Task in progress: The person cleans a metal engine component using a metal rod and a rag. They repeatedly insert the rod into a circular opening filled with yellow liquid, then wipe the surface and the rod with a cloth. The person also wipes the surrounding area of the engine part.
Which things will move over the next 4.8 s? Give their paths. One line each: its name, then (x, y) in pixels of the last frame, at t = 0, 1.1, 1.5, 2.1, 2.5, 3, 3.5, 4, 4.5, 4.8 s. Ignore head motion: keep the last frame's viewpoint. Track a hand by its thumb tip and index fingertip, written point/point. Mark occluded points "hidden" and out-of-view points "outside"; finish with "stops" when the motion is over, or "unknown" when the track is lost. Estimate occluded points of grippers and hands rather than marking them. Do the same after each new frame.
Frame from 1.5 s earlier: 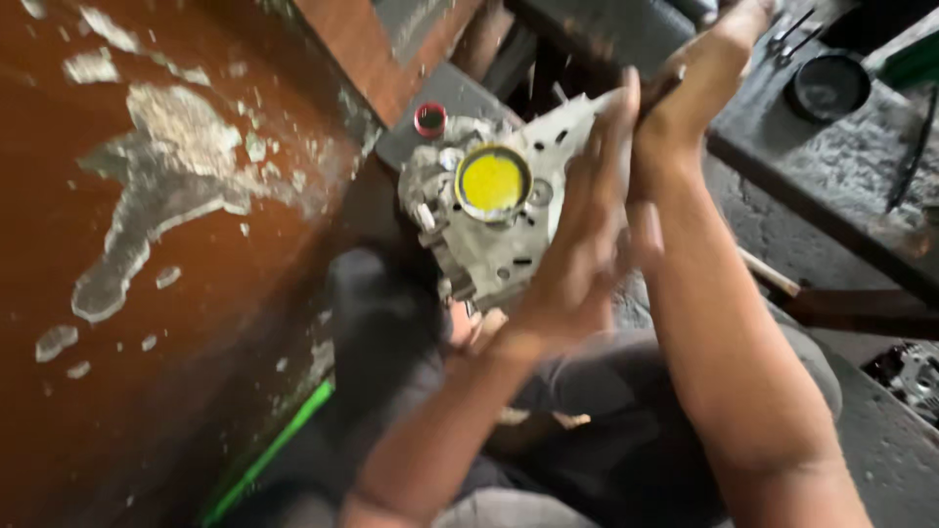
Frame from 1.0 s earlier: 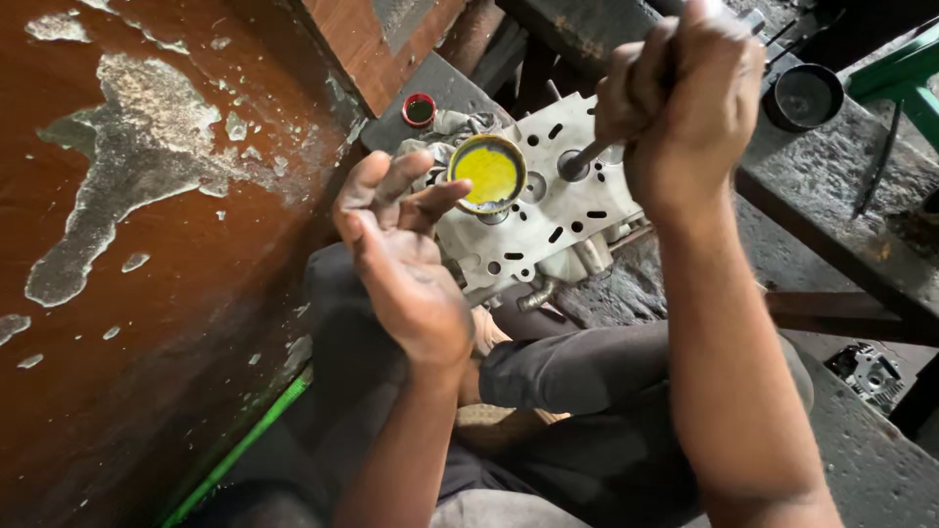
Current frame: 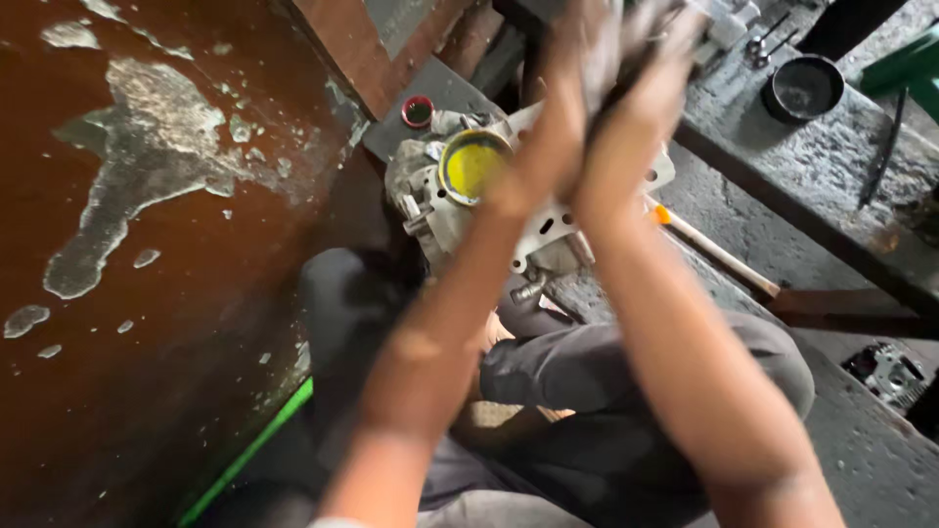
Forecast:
dark metal rod: (605, 109) (590, 136) (584, 147) (602, 136) (617, 127) (611, 136) (605, 145) (607, 121) stops
left hand: (612, 80)/(623, 18) (681, 256)/(646, 142) (381, 217)/(401, 167) (619, 165)/(588, 68) (652, 108)/outside (659, 229)/(609, 114) (459, 237)/(460, 185) (483, 227)/(483, 186) (498, 230)/(496, 196) (495, 234)/(497, 199)
right hand: outside (715, 9)/(694, 11) (639, 46)/(616, 108) (684, 13)/(637, 39) (623, 48)/(628, 57) (719, 41)/(684, 12) (690, 25)/(651, 105) (758, 53)/(677, 79) (765, 38)/(702, 92) (752, 43)/(697, 97)

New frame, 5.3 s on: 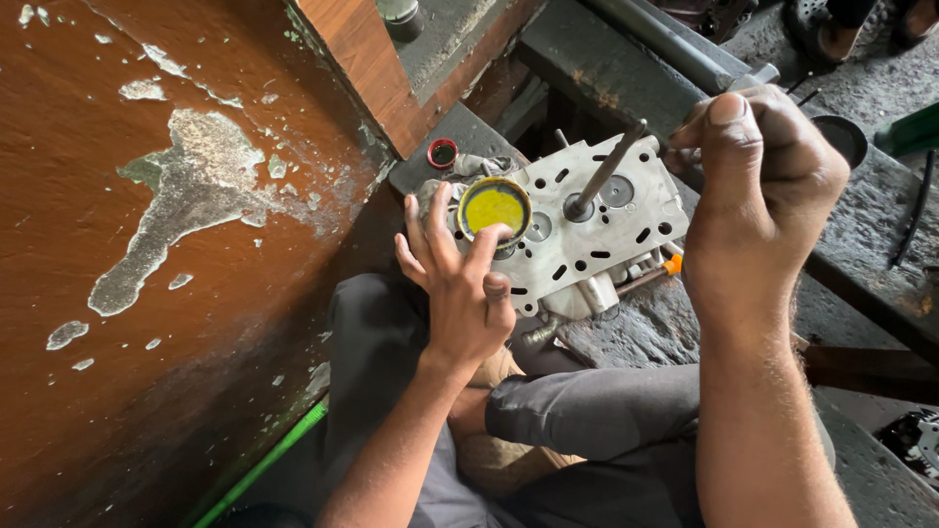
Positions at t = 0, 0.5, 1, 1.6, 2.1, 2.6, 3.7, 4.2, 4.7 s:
left hand: (501, 269)/(508, 230) (505, 277)/(506, 231) (514, 277)/(507, 230) (511, 274)/(504, 233) (507, 280)/(505, 237) (494, 286)/(507, 245) (510, 230)/(549, 214) (534, 227)/(548, 215) (534, 225)/(550, 211)
right hand: (730, 106)/(684, 150) (726, 103)/(684, 150) (723, 99)/(680, 154) (707, 103)/(671, 153) (704, 105)/(669, 154) (696, 106)/(671, 149) (609, 162)/(634, 124) (616, 161)/(634, 118) (615, 161)/(628, 123)

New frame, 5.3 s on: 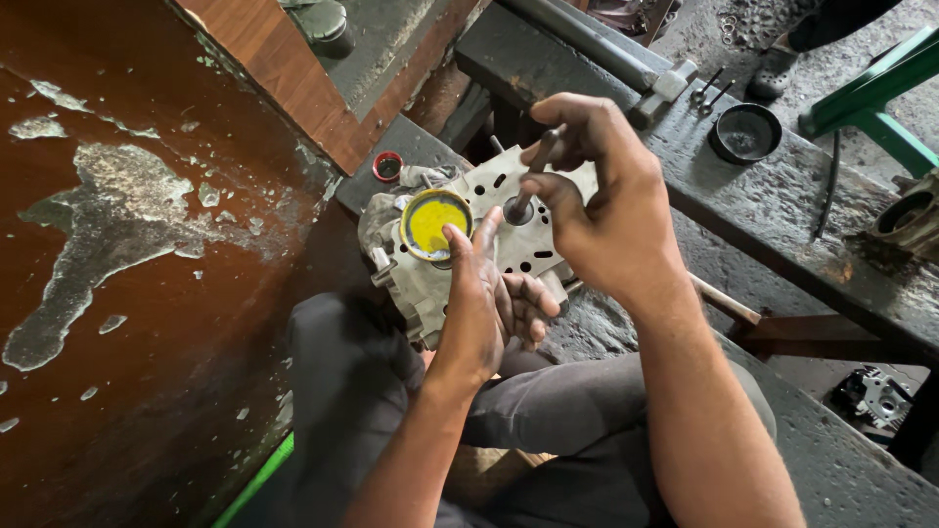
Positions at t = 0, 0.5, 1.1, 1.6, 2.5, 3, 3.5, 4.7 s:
dark metal rod: (537, 166) (535, 162) (534, 167) (517, 180) (498, 171) (496, 166) (500, 165) (489, 171)
left hand: (444, 230)/(497, 210) (444, 231)/(496, 212) (361, 256)/(482, 232) (362, 247)/(350, 222) (403, 241)/(385, 223) (355, 242)/(371, 220) (298, 221)/(359, 219) (324, 236)/(335, 219)
right hand: (534, 182)/(547, 119) (529, 169)/(541, 120) (532, 186)/(543, 124) (487, 192)/(518, 118) (514, 150)/(541, 116) (496, 153)/(521, 89) (502, 156)/(523, 77) (484, 155)/(503, 129)

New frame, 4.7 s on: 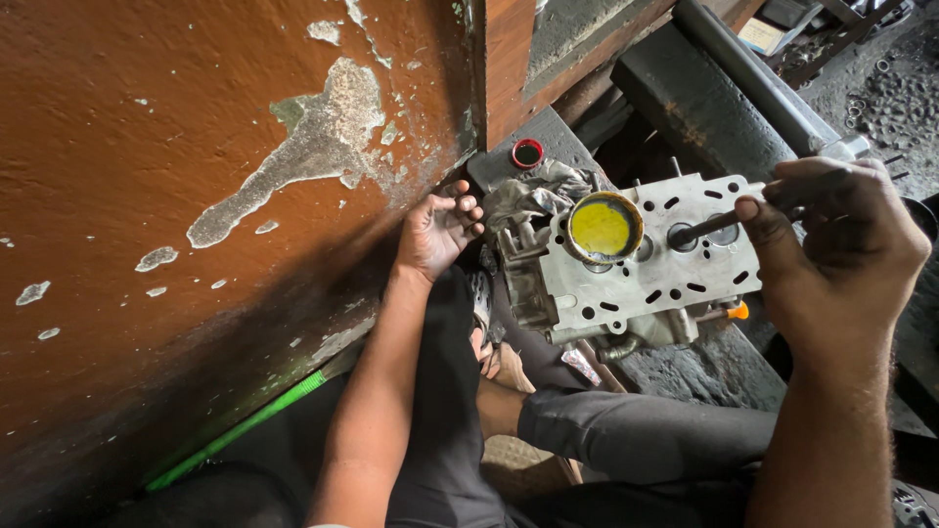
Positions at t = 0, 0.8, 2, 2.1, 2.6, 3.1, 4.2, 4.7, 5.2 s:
dark metal rod: (745, 213) (736, 213) (744, 213) (745, 213) (755, 219) (775, 206) (757, 226) (724, 225) (701, 224)
left hand: (446, 199)/(462, 187) (449, 221)/(443, 186) (456, 226)/(441, 180) (455, 226)/(441, 180) (467, 210)/(463, 200) (478, 215)/(465, 218) (612, 239)/(595, 192) (870, 324)/(823, 147) (821, 126)/(845, 62)
right hand: (747, 195)/(784, 178) (738, 201)/(765, 195) (739, 202)/(765, 203) (739, 202)/(762, 202) (751, 217)/(793, 165) (762, 218)/(827, 162) outside/(854, 88) (922, 108)/(908, 63) (782, 177)/(758, 168)

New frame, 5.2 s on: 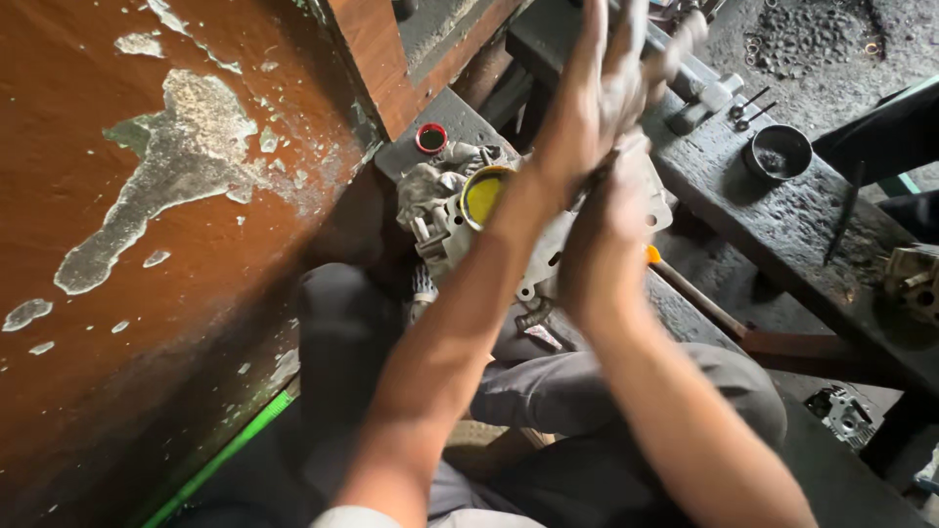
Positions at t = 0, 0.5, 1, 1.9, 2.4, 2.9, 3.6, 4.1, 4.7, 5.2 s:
dark metal rod: (599, 173) (604, 171) (611, 168) (677, 115) (637, 145) (608, 173) (607, 164) (607, 157) (604, 151) (662, 124)
left hand: (641, 56)/outside (699, 108)/outside (376, 230)/(395, 183) (720, 156)/(696, 44) (468, 231)/(489, 172) (416, 201)/(447, 175) (721, 177)/(699, 92) (483, 278)/(482, 204) (479, 185)/(489, 157) (676, 157)/(664, 118)
right hand: (675, 114)/(655, 110) (714, 83)/(696, 57) (705, 22)/(668, 100) (738, 58)/(676, 70) (703, 46)/(667, 65) (675, 79)/(646, 133) (735, 50)/(695, 98) (702, 80)/(679, 122) (650, 71)/(612, 98) (722, 63)/(665, 61)

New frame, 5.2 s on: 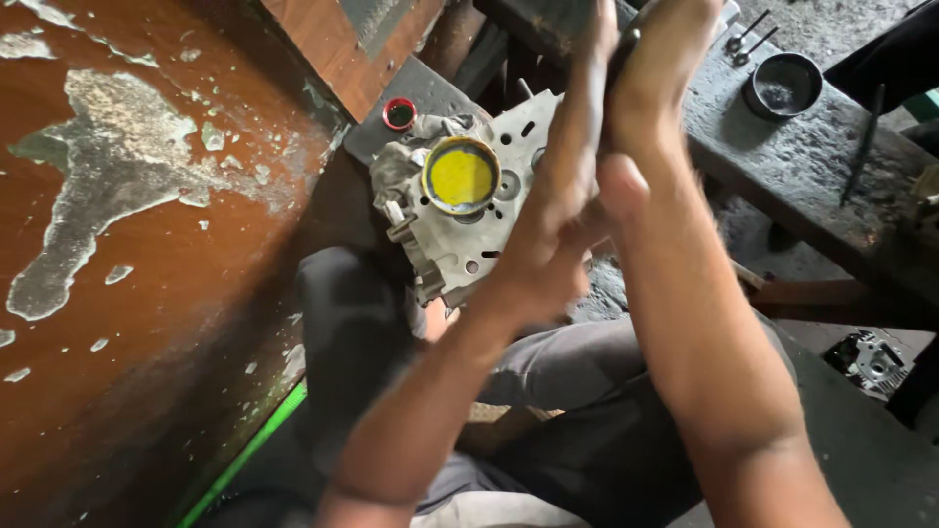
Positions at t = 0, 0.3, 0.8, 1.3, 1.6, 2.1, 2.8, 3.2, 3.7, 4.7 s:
dark metal rod: (618, 62) (631, 51) (628, 71) (588, 91) (568, 102) (557, 140) (567, 115) (571, 118) (585, 120) (611, 124)
left hand: (628, 101)/(615, 53) (625, 138)/(599, 77) (645, 128)/(609, 54) (488, 287)/(456, 199) (270, 224)/(297, 206) (265, 234)/(294, 218) (270, 236)/(298, 219) (271, 232)/(302, 212) (584, 74)/(569, 16) (618, 46)/outside
right hand: outside outside outside outside (611, 54)/(609, 25) (573, 109)/(585, 85) (585, 72)/(589, 100) outside/(641, 41) outside/(586, 57) (668, 42)/(641, 7)

